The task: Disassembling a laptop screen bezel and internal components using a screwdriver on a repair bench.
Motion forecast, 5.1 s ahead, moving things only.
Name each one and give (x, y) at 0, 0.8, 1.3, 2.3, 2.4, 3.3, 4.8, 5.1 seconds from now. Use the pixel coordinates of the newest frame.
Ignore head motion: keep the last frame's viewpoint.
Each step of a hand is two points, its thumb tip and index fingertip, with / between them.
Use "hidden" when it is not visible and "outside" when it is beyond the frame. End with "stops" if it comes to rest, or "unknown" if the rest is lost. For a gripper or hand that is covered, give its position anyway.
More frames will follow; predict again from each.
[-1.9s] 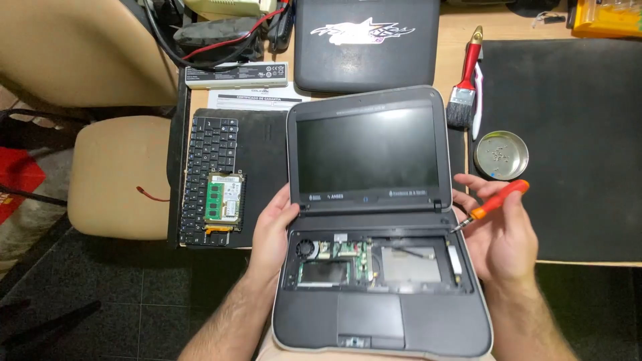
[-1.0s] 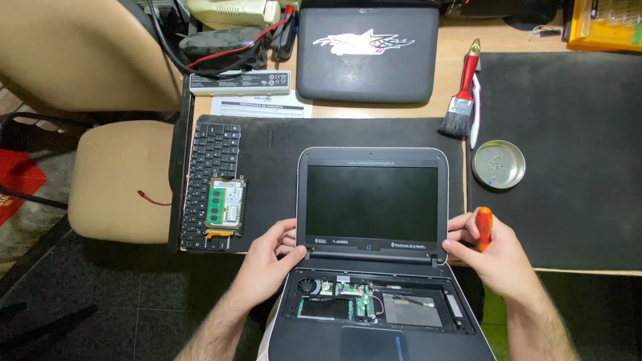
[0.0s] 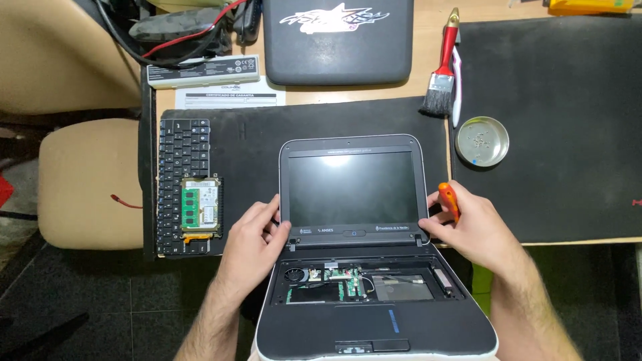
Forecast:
red and orange screwdriver: (449, 202) (444, 195) (458, 149) (445, 143) (444, 144) (443, 142) (439, 149) (438, 142)
left hand: (284, 226)/(277, 198) (284, 209)/(284, 194) (286, 194)/(290, 182) (288, 197)/(292, 180) stops
right hand: (427, 224)/(444, 213) (419, 218)/(437, 208) (437, 145)/(439, 148) (422, 136)/(440, 124) (422, 137)/(438, 125) (429, 138)/(447, 118) (438, 149)/(456, 128) (462, 124)/(441, 120)

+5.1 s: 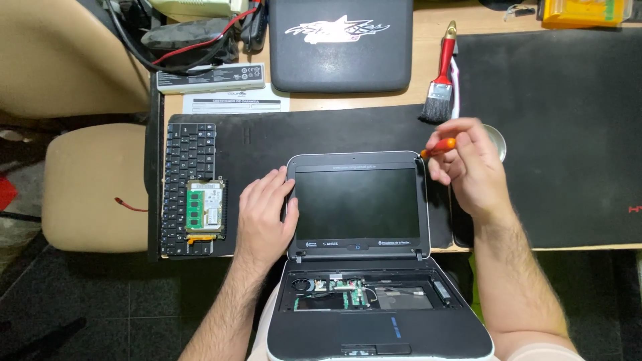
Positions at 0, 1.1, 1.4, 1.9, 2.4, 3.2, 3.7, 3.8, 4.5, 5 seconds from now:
red and orange screwdriver: (438, 148) (439, 143) (438, 147) (443, 143) (447, 148) (538, 142) (424, 142) (378, 145) (307, 131) (291, 153)
right hand: (462, 131)/(442, 128) (463, 132)/(442, 124) (449, 138)/(449, 133) (469, 131)/(444, 123) (446, 143)/(446, 133) (513, 136)/(519, 139) (405, 151)/(420, 120) (366, 158)/(376, 116) (301, 139)/(301, 102) (285, 155)/(271, 140)

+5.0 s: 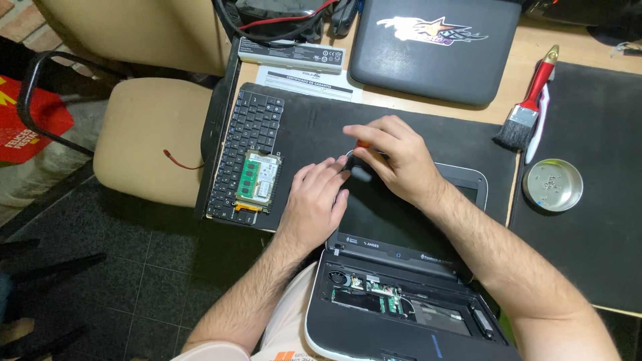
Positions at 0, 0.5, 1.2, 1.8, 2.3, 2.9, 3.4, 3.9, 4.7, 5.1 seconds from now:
red and orange screwdriver: (361, 145) (355, 145) (364, 141) (356, 142) (362, 140) (358, 138) (362, 137) (361, 137) (372, 128) (414, 142)
right hand: (354, 146)/(344, 128) (363, 142)/(341, 128) (349, 150)/(361, 129) (363, 131)/(341, 136) (349, 145)/(357, 129) (369, 124)/(347, 121) (358, 136)/(367, 122) (364, 129)/(356, 126) (364, 132)/(366, 107) (410, 142)/(411, 125)

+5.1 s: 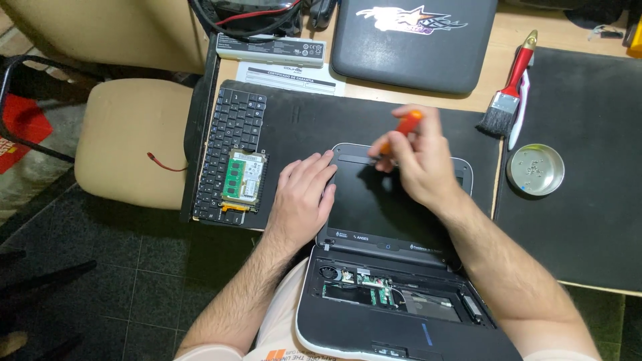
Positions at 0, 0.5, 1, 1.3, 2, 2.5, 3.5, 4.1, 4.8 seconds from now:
red and orange screwdriver: (398, 133) (610, 167) (612, 188) (485, 249) (481, 254) (461, 267) (476, 273) (470, 271) (471, 270)
right hand: (394, 133)/(395, 116) (592, 157)/(601, 160) (594, 185)/(594, 180) (460, 252)/(475, 236) (454, 257)/(480, 239) (475, 287)/(472, 266) (472, 290)/(477, 277) (485, 279)/(458, 269) (481, 281)/(467, 276)

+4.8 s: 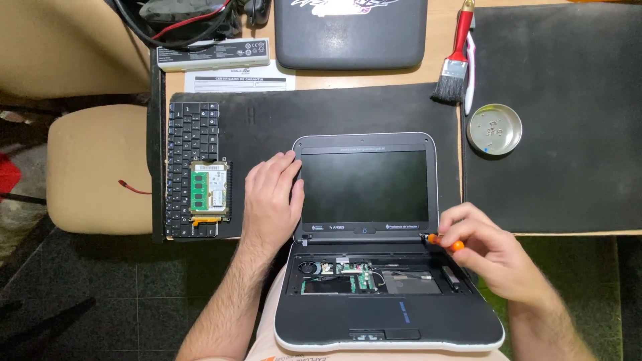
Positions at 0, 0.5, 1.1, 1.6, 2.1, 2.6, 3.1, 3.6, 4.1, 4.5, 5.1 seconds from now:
red and orange screwdriver: (445, 242) (447, 239) (444, 238) (446, 237) (451, 224) (458, 214) (458, 214) (456, 222) (452, 239) (451, 236) (458, 230)
right hand: (455, 250)/(442, 248) (463, 240)/(431, 235) (455, 240)/(429, 238) (467, 238)/(436, 214) (445, 226)/(439, 205) (461, 213)/(455, 194) (461, 213)/(454, 196) (454, 224)/(449, 208) (475, 239)/(441, 238) (471, 236)/(438, 219) (443, 231)/(438, 217)

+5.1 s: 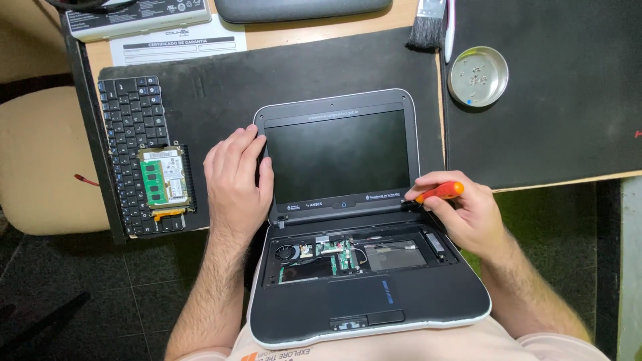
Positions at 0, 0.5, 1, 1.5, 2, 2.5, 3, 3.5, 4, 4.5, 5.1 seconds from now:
red and orange screwdriver: (437, 193) (549, 94) (562, 81) (302, 174) (287, 190) (272, 240) (278, 235) (281, 228) (276, 224) (278, 225) (274, 221)
right hand: (422, 195)/(416, 180) (520, 82)/(523, 79) (532, 70)/(537, 69) (301, 194)/(289, 157) (287, 204)/(271, 174) (270, 244)/(256, 244) (279, 247)/(276, 233) (278, 231)/(280, 228) (276, 220)/(271, 236) (279, 236)/(268, 216) (275, 225)/(269, 232)

